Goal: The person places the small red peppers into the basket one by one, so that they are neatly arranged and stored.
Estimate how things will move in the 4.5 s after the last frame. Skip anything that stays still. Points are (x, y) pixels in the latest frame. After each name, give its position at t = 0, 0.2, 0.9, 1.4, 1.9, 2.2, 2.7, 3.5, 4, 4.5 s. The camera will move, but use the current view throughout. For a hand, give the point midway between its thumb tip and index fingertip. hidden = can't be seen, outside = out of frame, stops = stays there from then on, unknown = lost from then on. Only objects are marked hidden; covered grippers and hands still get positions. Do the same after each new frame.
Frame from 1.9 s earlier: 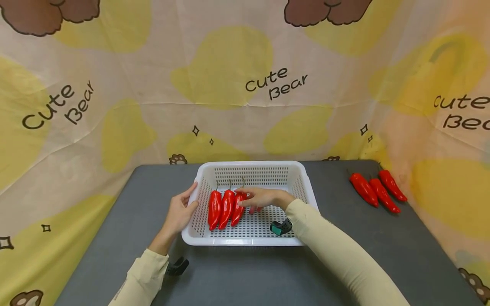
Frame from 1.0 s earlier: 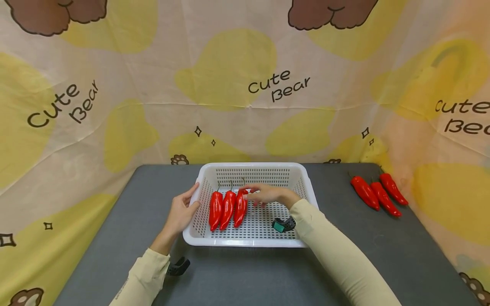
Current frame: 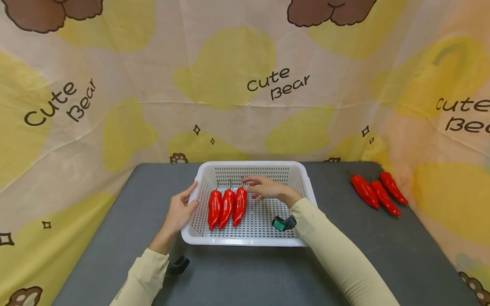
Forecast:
small red pepper: (364, 191) (364, 191) (364, 191) (364, 191) (364, 191) (364, 191) (364, 191) (361, 192) (356, 195) (351, 184)
right hand: (240, 186) (240, 185) (257, 170) (280, 164) (310, 162) (330, 162) (352, 171) (356, 185) (350, 191) (346, 179)

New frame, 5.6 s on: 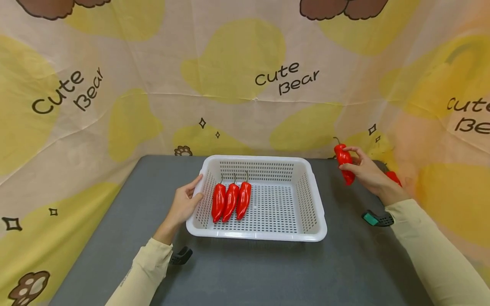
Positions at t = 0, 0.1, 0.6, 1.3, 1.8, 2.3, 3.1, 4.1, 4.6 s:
small red pepper: (345, 164) (345, 162) (332, 153) (300, 157) (280, 157) (260, 170) (259, 171) (258, 192) (260, 200)
right hand: (338, 157) (337, 156) (330, 146) (300, 142) (276, 150) (255, 162) (253, 165) (250, 188) (253, 193)

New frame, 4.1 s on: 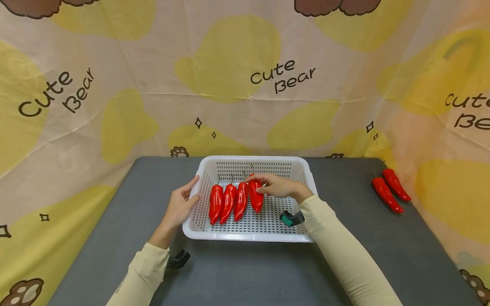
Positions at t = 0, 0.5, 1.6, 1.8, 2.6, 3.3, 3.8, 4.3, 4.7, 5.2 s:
small red pepper: (256, 193) (258, 200) (254, 202) stops
right hand: (247, 188) (250, 194) (249, 194) (249, 194) (249, 193) (249, 192) (249, 187) (250, 173) (266, 167) (293, 165)

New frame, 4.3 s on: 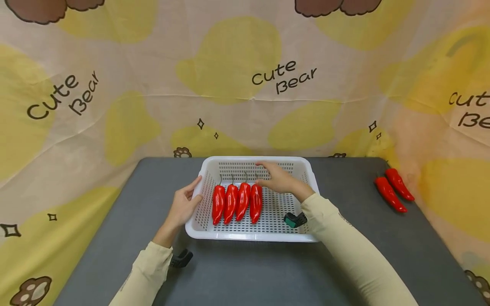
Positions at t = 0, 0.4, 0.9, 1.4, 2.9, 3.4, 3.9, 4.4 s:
right hand: (252, 173) (268, 168) (294, 165) (313, 166) (382, 183) (388, 189) (388, 193) (383, 196)

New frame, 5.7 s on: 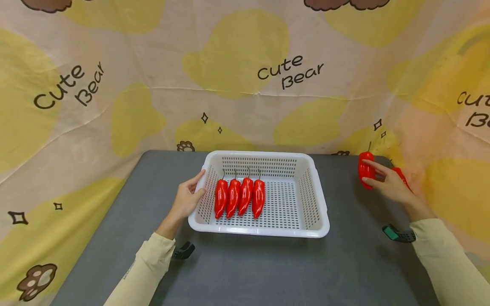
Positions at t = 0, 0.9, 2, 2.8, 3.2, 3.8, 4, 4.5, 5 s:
small red pepper: (366, 170) (333, 161) (275, 180) (274, 192) (272, 195) stops
right hand: (361, 170) (328, 162) (268, 182) (268, 194) (266, 198) (265, 199) (265, 197) (268, 187) (277, 172)

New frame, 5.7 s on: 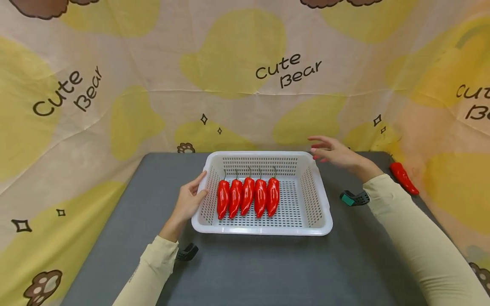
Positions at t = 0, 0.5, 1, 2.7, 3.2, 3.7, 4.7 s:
small red pepper: (403, 178) (403, 178) (403, 178) hidden hidden (396, 179) (389, 183)
right hand: (307, 144) (334, 141) (357, 145) unknown

